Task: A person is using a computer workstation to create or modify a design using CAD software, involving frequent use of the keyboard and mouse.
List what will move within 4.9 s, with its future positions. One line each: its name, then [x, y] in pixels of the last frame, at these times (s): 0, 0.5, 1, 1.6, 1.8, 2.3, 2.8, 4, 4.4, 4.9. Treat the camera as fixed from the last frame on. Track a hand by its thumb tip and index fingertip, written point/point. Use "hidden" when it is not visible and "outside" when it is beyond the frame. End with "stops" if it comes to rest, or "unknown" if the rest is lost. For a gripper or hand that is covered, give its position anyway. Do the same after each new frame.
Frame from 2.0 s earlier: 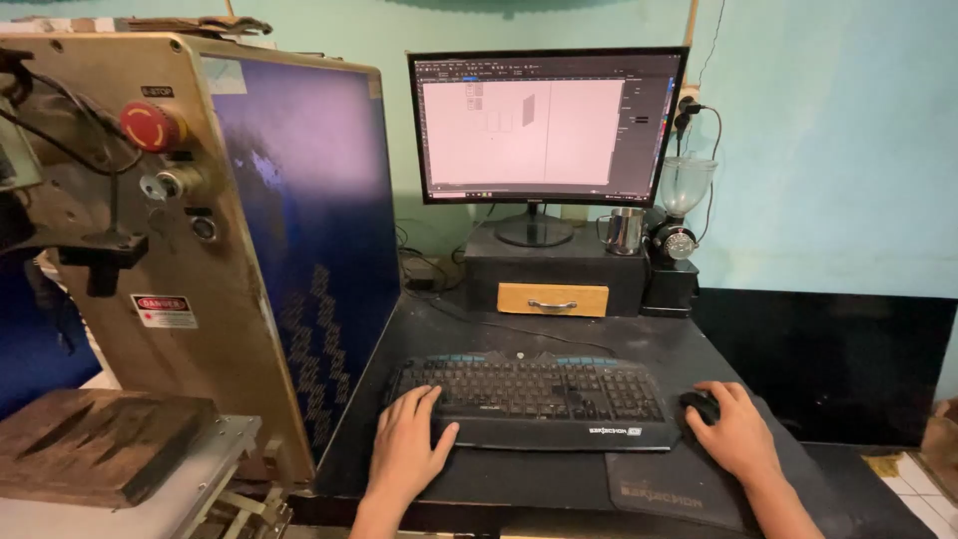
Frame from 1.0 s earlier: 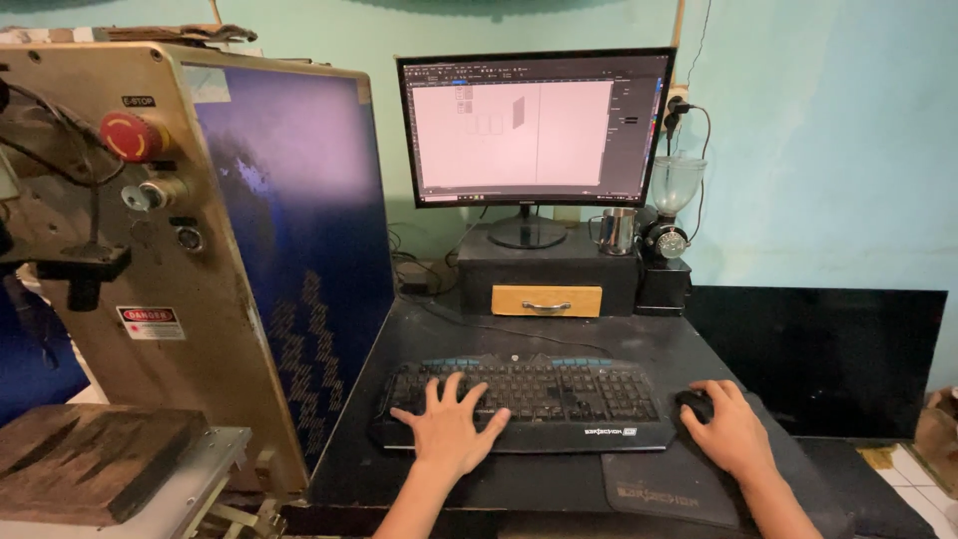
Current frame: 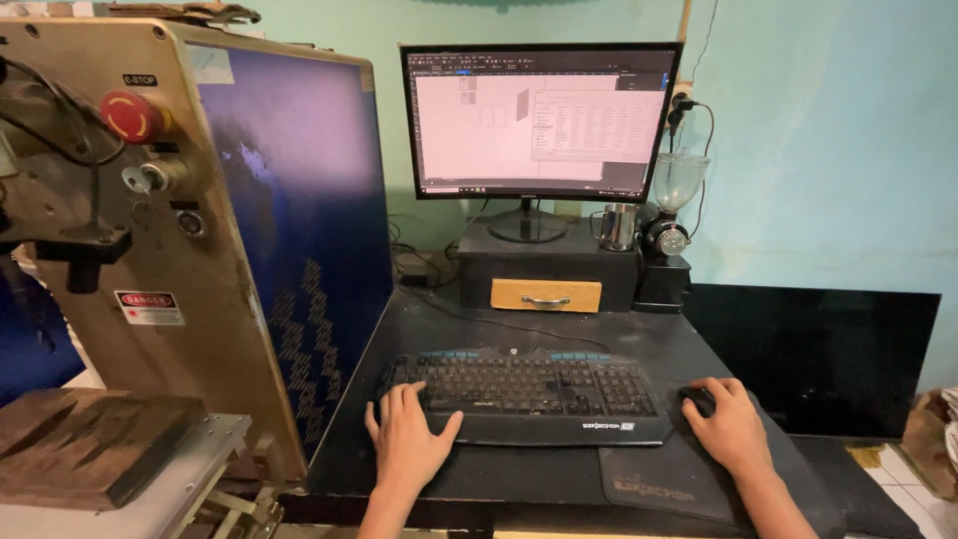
left hand: [458, 412]/[421, 387] [456, 413]/[415, 386] [467, 409]/[440, 382] [471, 411]/[442, 381] [472, 413]/[444, 385] [469, 415]/[451, 398] [471, 414]/[441, 379] stops
right hand: [685, 401]/[690, 389] [686, 402]/[690, 391] [681, 402]/[689, 384] [484, 411]/[491, 380] [479, 407]/[490, 380] [497, 398]/[506, 384] [497, 397]/[507, 390] [497, 396]/[506, 394] [504, 393]/[513, 386] [509, 389]/[530, 370]

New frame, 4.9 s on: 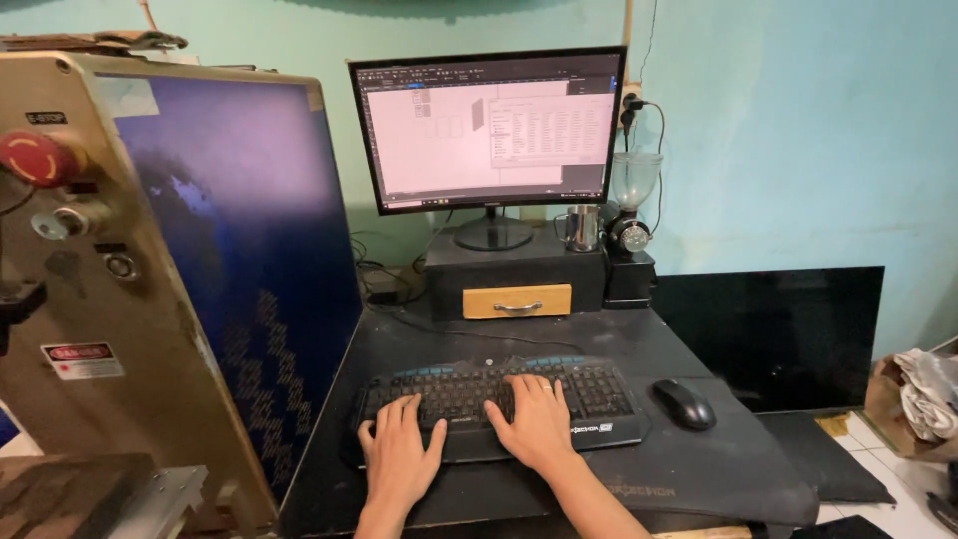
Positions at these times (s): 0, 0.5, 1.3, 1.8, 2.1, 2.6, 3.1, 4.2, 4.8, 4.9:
right hand: [486, 401]/[506, 379] [485, 405]/[508, 380] [465, 432]/[471, 410] [451, 440]/[453, 407] [451, 439]/[450, 413] [465, 432]/[469, 411] [465, 432]/[469, 416] [450, 438]/[455, 387] [491, 400]/[503, 382] [491, 401]/[506, 388]

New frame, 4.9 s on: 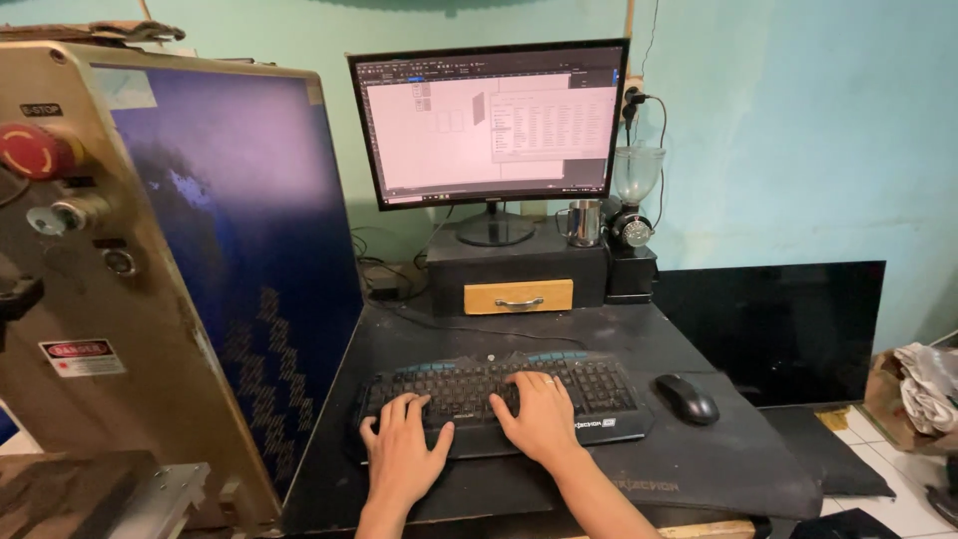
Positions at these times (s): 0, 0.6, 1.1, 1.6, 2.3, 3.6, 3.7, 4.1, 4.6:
black computer mouse: [686, 398] [686, 398] [686, 398] [686, 398] [686, 398] [686, 398] [686, 398] [665, 375] [672, 388]
left hand: [450, 423]/[426, 401] [450, 423]/[424, 400] [450, 421]/[417, 389] [452, 426]/[406, 380] [451, 425]/[409, 382] [452, 425]/[423, 399] [453, 424]/[425, 400] [448, 422]/[436, 403] [511, 427]/[515, 419]
right hand: [493, 396]/[508, 382] [493, 396]/[511, 378] [494, 395]/[511, 368] [473, 429]/[473, 413] [470, 424]/[472, 415] [500, 394]/[505, 382] [512, 390]/[515, 383] [645, 373]/[654, 351] [656, 395]/[664, 366]

